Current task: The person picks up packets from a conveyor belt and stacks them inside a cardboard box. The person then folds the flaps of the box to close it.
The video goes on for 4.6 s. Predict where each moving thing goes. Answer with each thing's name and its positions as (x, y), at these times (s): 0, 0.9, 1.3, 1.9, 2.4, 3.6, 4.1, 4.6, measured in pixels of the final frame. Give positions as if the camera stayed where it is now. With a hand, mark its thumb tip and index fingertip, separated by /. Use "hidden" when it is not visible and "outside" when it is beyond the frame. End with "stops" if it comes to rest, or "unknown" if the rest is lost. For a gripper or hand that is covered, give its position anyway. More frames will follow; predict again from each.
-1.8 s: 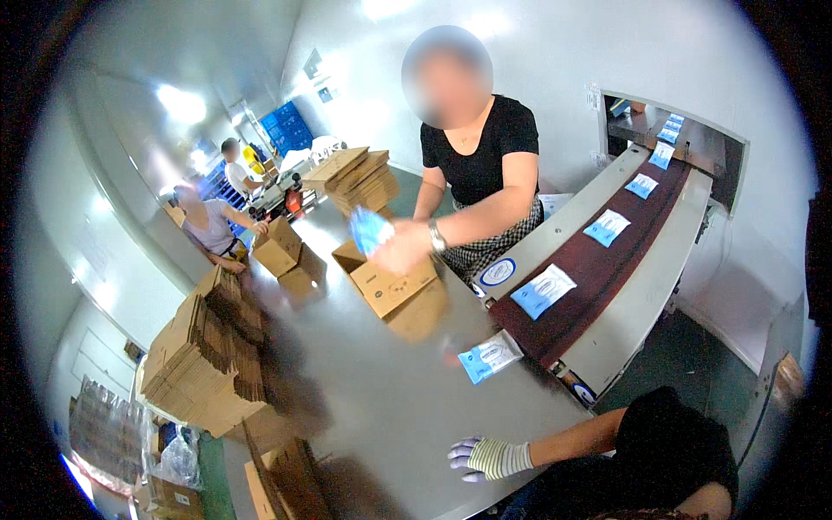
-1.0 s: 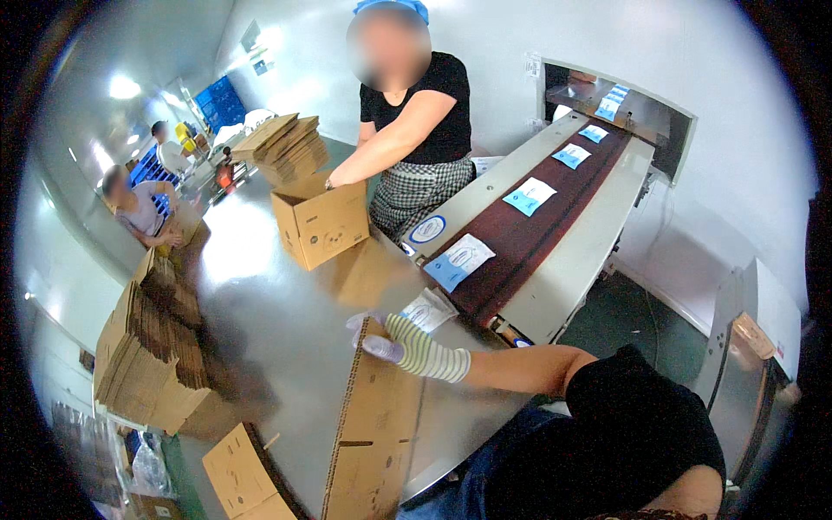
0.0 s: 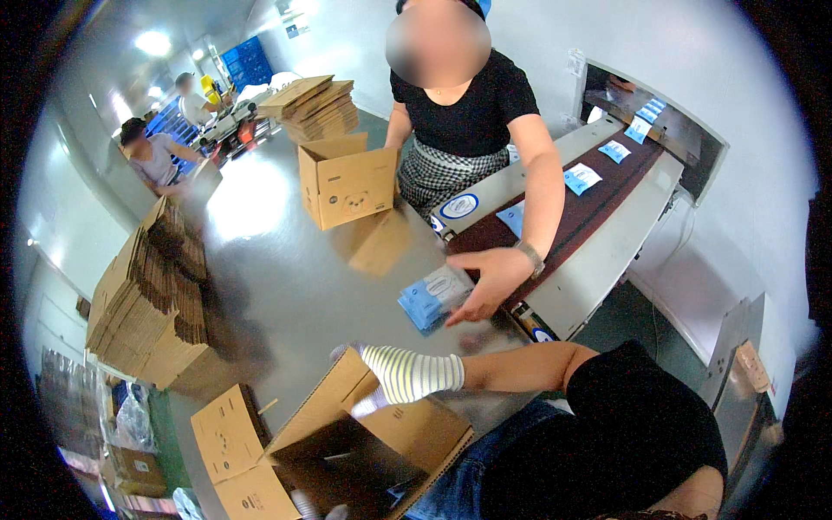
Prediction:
brown cardboard box: (364, 448) (359, 451) (314, 436) (328, 441) (303, 437) (303, 438) (314, 430) (308, 430)
left hand: outside/(339, 509) (362, 468)/(358, 452) (316, 495)/(306, 484) (330, 514)/(293, 518) (371, 489)/(349, 501) (383, 482)/(353, 498) (406, 463)/(383, 482) (394, 459)/(373, 478)
right hand: (357, 407)/(340, 362) (366, 399)/(354, 369) (338, 429)/(314, 353) (373, 482)/(348, 458) (376, 483)/(366, 459) (368, 470)/(368, 454) (388, 466)/(392, 452) (373, 462)/(376, 448)

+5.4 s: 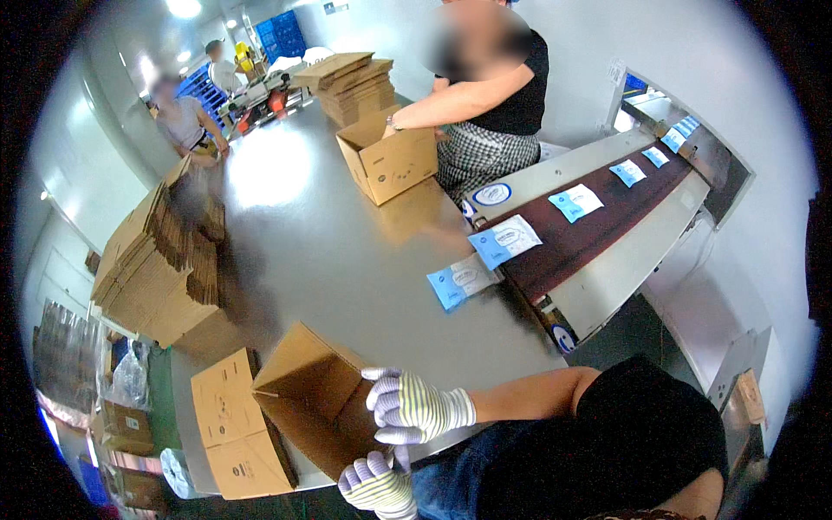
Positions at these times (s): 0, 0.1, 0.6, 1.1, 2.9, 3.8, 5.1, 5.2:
brown cardboard box: (322, 400) (321, 397) (328, 402) (330, 403) (353, 403) (340, 400) stops
bunch of blue and white packets: (463, 279) (463, 279) (463, 279) (463, 279) (387, 424) stops
bunch of blue and white packets: hidden hidden hidden hidden (463, 284) (453, 285) (462, 335) (412, 332)
left hand: (402, 437)/(377, 456) (400, 440)/(377, 458) (397, 442)/(367, 450) (398, 443)/(369, 452) (443, 454)/(442, 465) (417, 446)/(403, 449) (416, 450)/(410, 454) (416, 451)/(411, 456)
right hand: (379, 437)/(385, 426) (380, 437)/(386, 425) (399, 433)/(387, 407) (454, 250)/(452, 239) (409, 416)/(398, 405) (460, 301)/(455, 278) (480, 359)/(456, 317) (448, 379)/(402, 331)

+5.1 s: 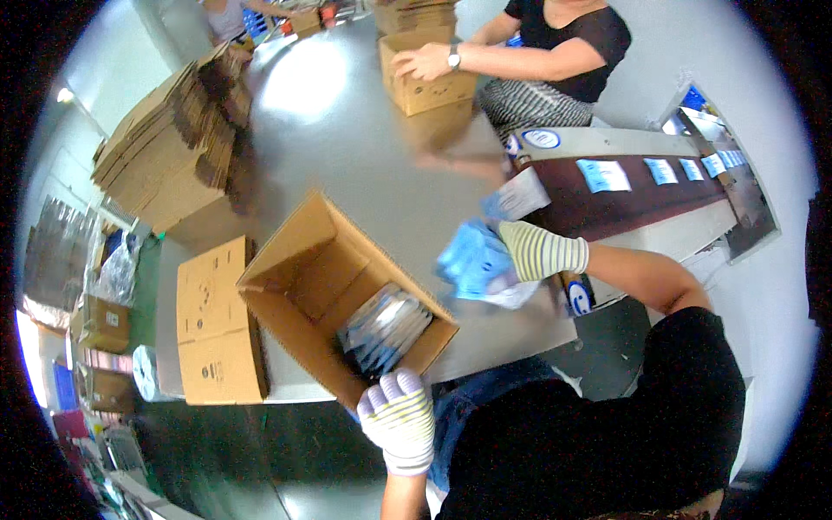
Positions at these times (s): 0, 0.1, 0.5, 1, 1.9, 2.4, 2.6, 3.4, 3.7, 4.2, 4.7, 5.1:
brown cardboard box: (343, 302) (349, 301) (363, 313) (340, 303) (368, 292) (397, 260) (415, 252) (376, 264) (351, 292) (392, 278) (382, 302) (463, 273)
bunch of blue and white packets: (484, 264) (446, 239) (361, 325) (370, 303) stops
bunch of blue and white packets: hidden hidden (494, 209) (494, 209) (494, 209) (494, 209) (497, 210) (454, 172) (308, 281) (347, 273) (359, 275) (359, 275)
left hand: (411, 377)/(406, 380) (411, 379)/(405, 383) (432, 384)/(425, 385) (427, 374)/(411, 381) (420, 378)/(399, 372) (420, 372)/(403, 374) (419, 371)/(401, 376) (425, 369)/(411, 365) (429, 377)/(418, 380) (437, 374)/(434, 379) (434, 366)/(425, 370) (420, 370)/(400, 377)
right hand: (498, 294)/(482, 244) (473, 300)/(435, 234) (362, 305)/(347, 288) (396, 338)/(361, 293) (535, 162)/(534, 145) (512, 178)/(505, 161) (501, 201)/(483, 179) (462, 188)/(418, 181) (322, 268)/(301, 248) (373, 300)/(366, 291) (222, 152)/(223, 106) (303, 321)/(297, 283)

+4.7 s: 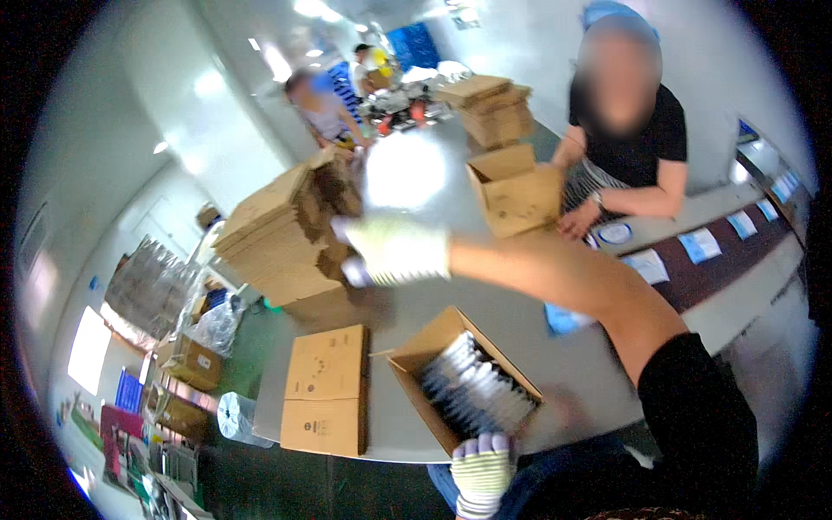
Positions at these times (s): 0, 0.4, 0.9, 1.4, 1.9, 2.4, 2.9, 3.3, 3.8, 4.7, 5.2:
brown cardboard box: (463, 383) (466, 394) (473, 383) (476, 386) (470, 383) (452, 374) (371, 145) stops
brown cardboard box: (325, 393) (325, 393) (325, 393) (325, 393) (325, 393) (325, 393) (325, 393) (324, 397) (314, 402) (469, 397) (451, 394)
left hand: (510, 441)/(501, 443) (497, 442)/(480, 447) (482, 454)/(467, 453) (478, 455)/(462, 452) (480, 456)/(470, 456) (471, 476)/(447, 463) (390, 466)/(368, 452) (359, 447)/(339, 431) (329, 477)/(312, 474) (387, 461)/(385, 457) (386, 435)/(390, 413)
right hand: (354, 274)/(350, 237) (411, 397)/(410, 371) (487, 478)/(472, 444) (484, 464)/(480, 446) (486, 465)/(484, 448) (497, 434)/(490, 425) (469, 413)/(452, 384) (487, 436)/(478, 412) (480, 441)/(471, 416) (532, 288)/(524, 272) (454, 374)/(467, 326)

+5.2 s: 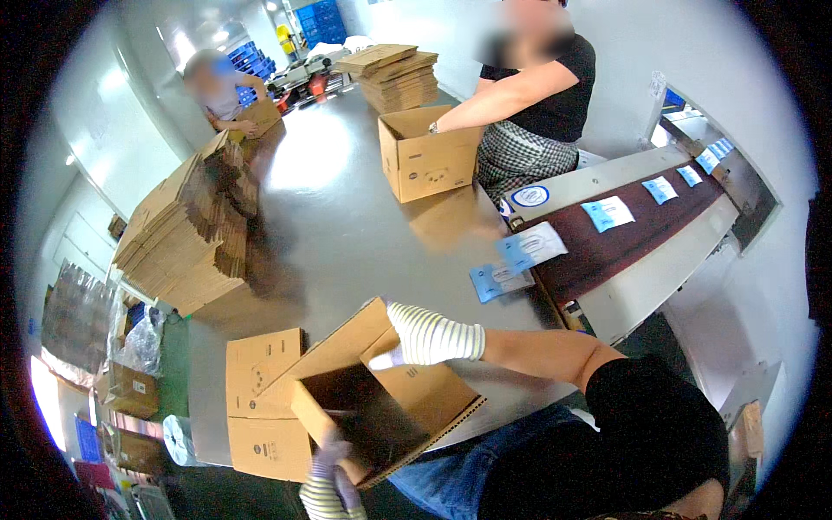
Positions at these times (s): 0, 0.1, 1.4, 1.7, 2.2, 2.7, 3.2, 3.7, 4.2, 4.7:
brown cardboard box: (370, 396) (368, 396) (378, 382) (359, 398) (389, 391) (369, 388) (366, 386) (371, 384) (373, 382) (374, 389)
left hand: (312, 449)/(311, 423) (334, 453)/(340, 430) (390, 438)/(392, 423) (376, 463)/(373, 454) (409, 469)/(394, 472) (412, 451)/(388, 463) (393, 450)/(385, 459) (387, 447)/(387, 454) (387, 445)/(387, 455) (411, 443)/(386, 456)
right hand: (372, 366)/(378, 309) (373, 358)/(382, 304) (358, 405)/(362, 357) (368, 452)/(362, 415) (399, 370)/(405, 363) (376, 357)/(365, 356) (375, 356)/(366, 355) (374, 356)/(366, 354) (370, 354)/(362, 353) (405, 379)/(384, 350)

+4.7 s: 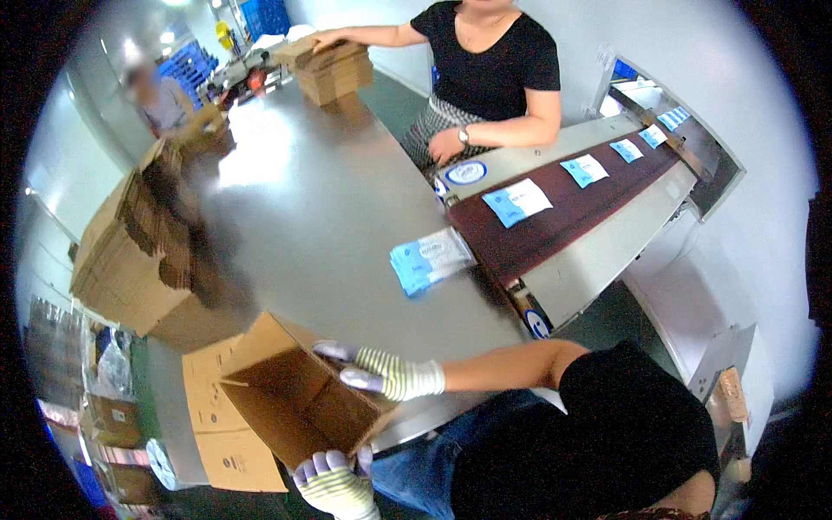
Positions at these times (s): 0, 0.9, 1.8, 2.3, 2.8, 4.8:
brown cardboard box: (306, 395) (303, 391) (317, 390) (337, 388) (299, 393) (307, 384)
bunch of blue and white packets: (432, 260) (422, 333) (346, 431) (376, 414) (356, 416) (356, 416)
bunch of blue and white packets: hidden hidden (433, 264) (433, 264) (433, 264) (313, 410)
left hand: (362, 443)/(340, 457) (367, 439)/(342, 462) (408, 447)/(403, 460) (427, 452)/(425, 456) (384, 443)/(373, 455) (406, 446)/(396, 442)
right hand: (344, 378)/(320, 349) (444, 341)/(421, 307) (363, 410)/(333, 397) (400, 416)/(395, 410) (393, 408)/(360, 383) (328, 405)/(301, 394)

